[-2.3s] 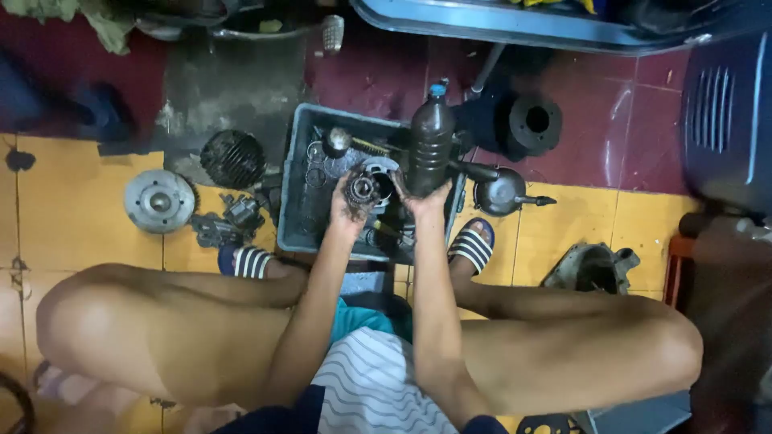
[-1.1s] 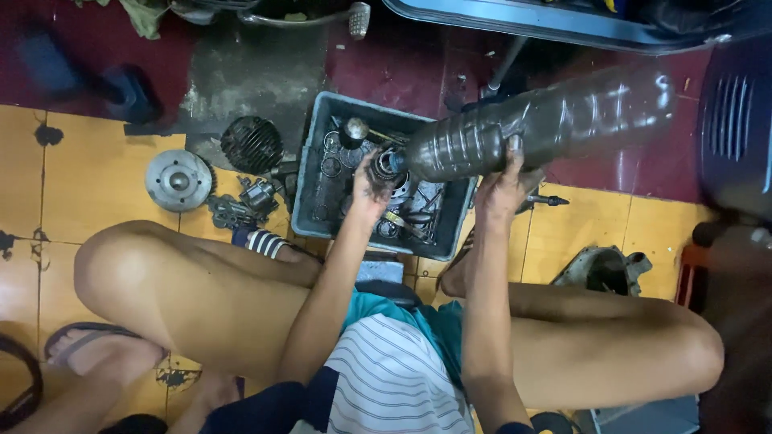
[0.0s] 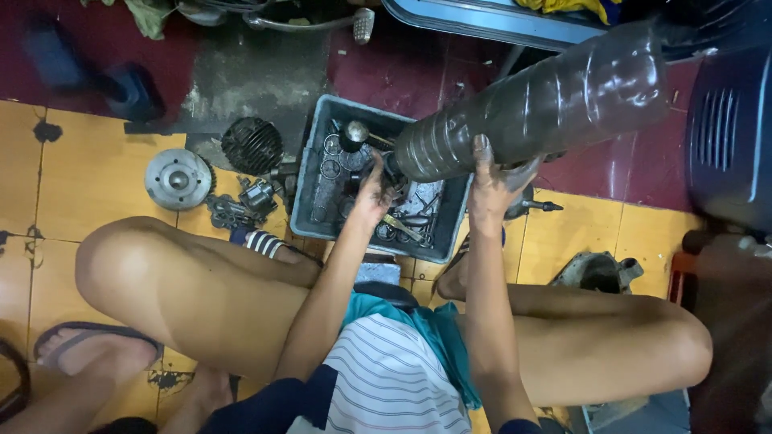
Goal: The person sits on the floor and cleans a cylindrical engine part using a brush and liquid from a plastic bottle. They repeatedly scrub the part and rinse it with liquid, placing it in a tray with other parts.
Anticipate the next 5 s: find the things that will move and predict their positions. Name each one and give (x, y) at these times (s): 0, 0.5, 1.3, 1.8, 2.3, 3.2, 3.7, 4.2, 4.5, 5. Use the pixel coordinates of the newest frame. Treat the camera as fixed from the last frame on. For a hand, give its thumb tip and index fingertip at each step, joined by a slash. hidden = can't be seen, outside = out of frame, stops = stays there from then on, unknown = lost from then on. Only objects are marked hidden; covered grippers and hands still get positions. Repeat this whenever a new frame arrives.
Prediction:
clear plastic bottle with blue cap: (519, 117) (522, 117) (521, 118) (525, 118) (523, 120) (514, 124) (517, 126) (522, 130) (509, 141) (459, 152)
left hand: (377, 152)/(390, 158) (384, 155)/(388, 160) (387, 156)/(386, 158) (393, 167)/(388, 168) (384, 157)/(389, 165) (380, 161)/(391, 162) (383, 167)/(394, 167) (386, 163)/(394, 170) (376, 157)/(389, 168) (380, 155)/(380, 154)
right hand: (477, 148)/(518, 137) (473, 149)/(515, 135) (468, 147)/(516, 135) (467, 148)/(521, 137) (466, 147)/(518, 133) (456, 158)/(508, 139) (464, 154)/(513, 137) (476, 156)/(518, 144) (509, 130)/(517, 144) (491, 141)/(466, 144)

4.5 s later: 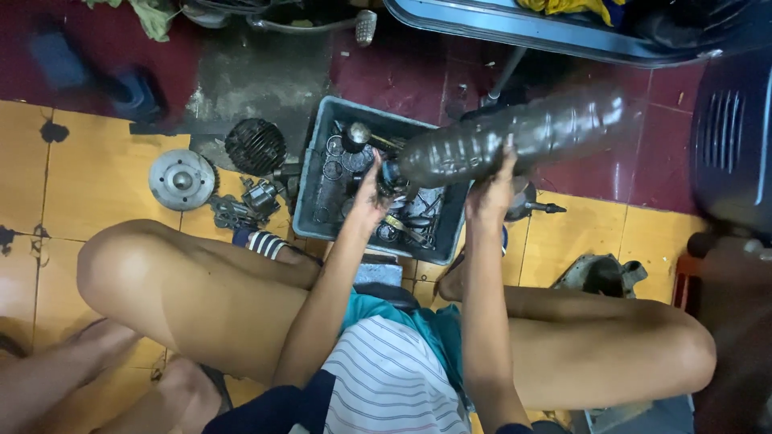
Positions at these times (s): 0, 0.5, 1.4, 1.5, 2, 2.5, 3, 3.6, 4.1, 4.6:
clear plastic bottle with blue cap: (507, 141) (455, 152) (471, 165) (472, 166) (465, 209) (443, 211) stops
small cylindrical metal engine part: (388, 182) (387, 180) (381, 188) (381, 187) (378, 186) (376, 184) (375, 184) (371, 168) (396, 164) (391, 144)
paintbrush with brass-colored band: (403, 228) (403, 228) (403, 228) (403, 228) (403, 228) (401, 225) (400, 223) (435, 194) (495, 116) (479, 120)
left hand: (376, 157)/(390, 167) (381, 155)/(381, 154) (375, 179)/(380, 178) (377, 180)/(380, 180) (375, 178)/(374, 180) (374, 177)/(375, 181) (372, 175)/(373, 179) (369, 164)/(368, 170) (392, 157)/(382, 159) (393, 148)/(373, 150)
right hand: (510, 130)/(518, 144) (492, 141)/(467, 144) (464, 180)/(448, 179) (457, 186)/(441, 184) (423, 227)/(423, 223) (427, 215)/(421, 200) (398, 233)/(403, 218) (427, 200)/(447, 191) (533, 123)/(511, 123) (441, 158)/(446, 147)

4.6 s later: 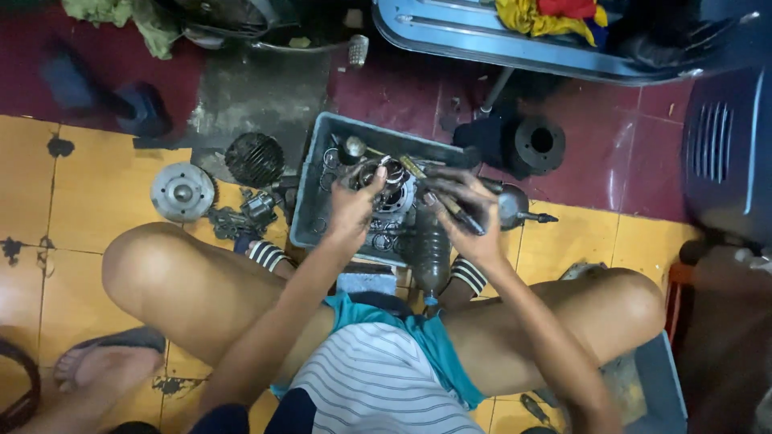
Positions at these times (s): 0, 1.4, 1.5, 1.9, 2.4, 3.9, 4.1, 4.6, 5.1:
small cylindrical metal engine part: (381, 174) (359, 190) (358, 192) (361, 193) (354, 192) (356, 192) (359, 191) (362, 191) (371, 193)
paintbrush with brass-colored band: (439, 193) (398, 183) (401, 182) (407, 173) (416, 183) (422, 190) (420, 186) (421, 179) (428, 177)
left hand: (382, 179)/(365, 178) (370, 188)/(354, 187) (369, 191)/(354, 190) (368, 193)/(349, 197) (366, 193)/(361, 186) (369, 195)/(356, 193) (366, 198)/(353, 193) (373, 198)/(361, 194) (389, 190)/(378, 169)
right hand: (424, 195)/(429, 185) (404, 213)/(405, 205) (407, 214)/(410, 206) (420, 204)/(420, 200) (430, 204)/(435, 206) (435, 202)/(462, 208) (432, 202)/(434, 204) (438, 186)/(438, 189) (451, 190)/(448, 192)

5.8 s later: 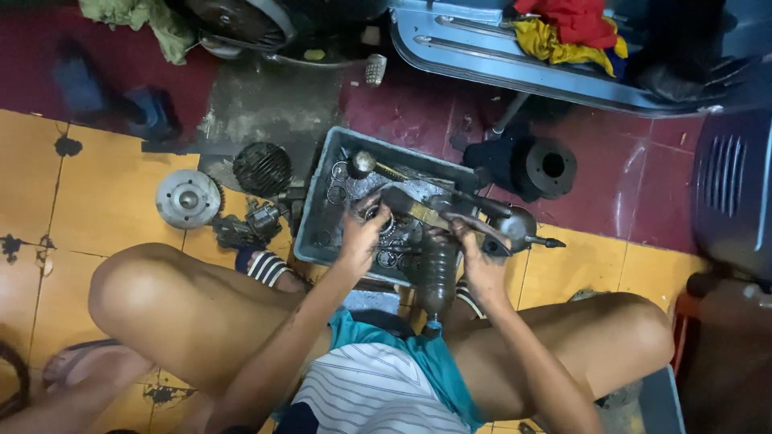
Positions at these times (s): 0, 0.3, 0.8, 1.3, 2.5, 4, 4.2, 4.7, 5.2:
paintbrush with brass-colored band: (443, 221) (444, 222) (454, 218) (441, 221) (446, 224) (471, 210) (462, 214) (466, 211) (457, 218)
left hand: (386, 211)/(380, 202) (387, 210)/(382, 204) (380, 196)/(378, 195) (377, 199)/(377, 202) (379, 209)/(374, 213) (400, 211)/(390, 204) (397, 214)/(386, 205) (396, 213)/(387, 206) (382, 214)/(376, 211)
right hand: (456, 219)/(455, 223) (465, 222)/(462, 224) (465, 222)/(475, 225) (454, 218)/(459, 229) (463, 229)/(458, 231) (487, 212)/(487, 214) (469, 214)/(472, 210) (479, 209)/(475, 208) (473, 216)/(473, 218)

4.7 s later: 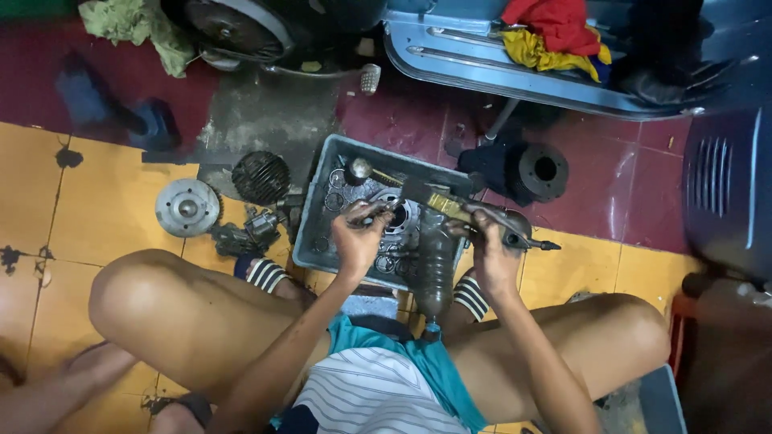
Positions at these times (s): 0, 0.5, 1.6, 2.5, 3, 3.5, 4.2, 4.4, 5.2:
small cylindrical metal engine part: (367, 218) (361, 215) (386, 222) (397, 229) (381, 223) (380, 223) (378, 223) (378, 225) (368, 217)
paintbrush with brass-colored band: (461, 212) (453, 220) (442, 241) (452, 234) (460, 228) (475, 215) (473, 215) (465, 222) (453, 226)
left hand: (393, 216)/(384, 208) (380, 217)/(373, 214) (417, 225)/(409, 218) (426, 232)/(421, 224) (400, 223)/(403, 220) (401, 221)/(402, 219) (396, 218)/(398, 218) (405, 223)/(400, 220) (386, 211)/(385, 210)
right hand: (474, 210)/(469, 210) (468, 217)/(468, 220) (432, 245)/(426, 212) (429, 218)/(435, 215) (448, 222)/(461, 224) (463, 212)/(481, 219) (476, 207)/(487, 218) (459, 213)/(475, 220) (450, 230)/(467, 234)

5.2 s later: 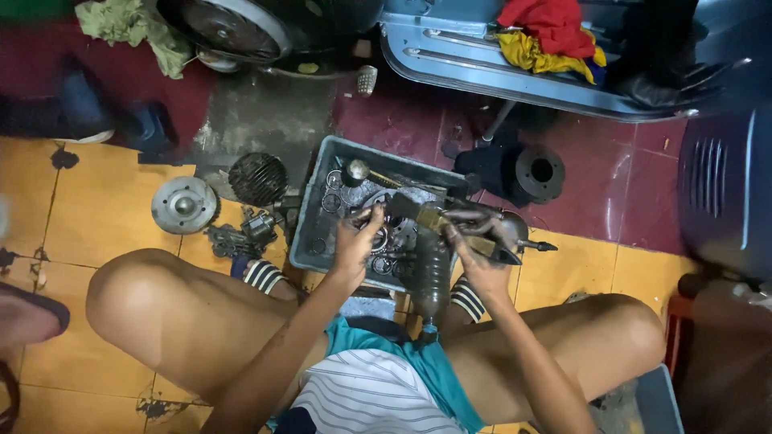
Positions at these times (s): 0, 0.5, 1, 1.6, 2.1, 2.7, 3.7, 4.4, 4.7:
paintbrush with brass-colored band: (450, 228) (460, 226) (465, 216) (466, 216) (460, 220) (455, 230) (462, 226) (460, 222) (441, 236)
left hand: (384, 213)/(382, 212) (379, 218)/(372, 217) (381, 227)/(375, 222) (377, 227)/(375, 221) (378, 222)/(375, 221) (373, 217)/(370, 217) (384, 218)/(382, 218) (394, 237)/(387, 230) (385, 216)/(381, 222)
right hand: (447, 232)/(464, 236) (453, 221)/(471, 231) (458, 209)/(476, 223) (454, 211)/(470, 217) (441, 217)/(454, 224) (440, 232)/(454, 236) (443, 220)/(455, 229) (447, 219)/(459, 225) (429, 233)/(447, 239)

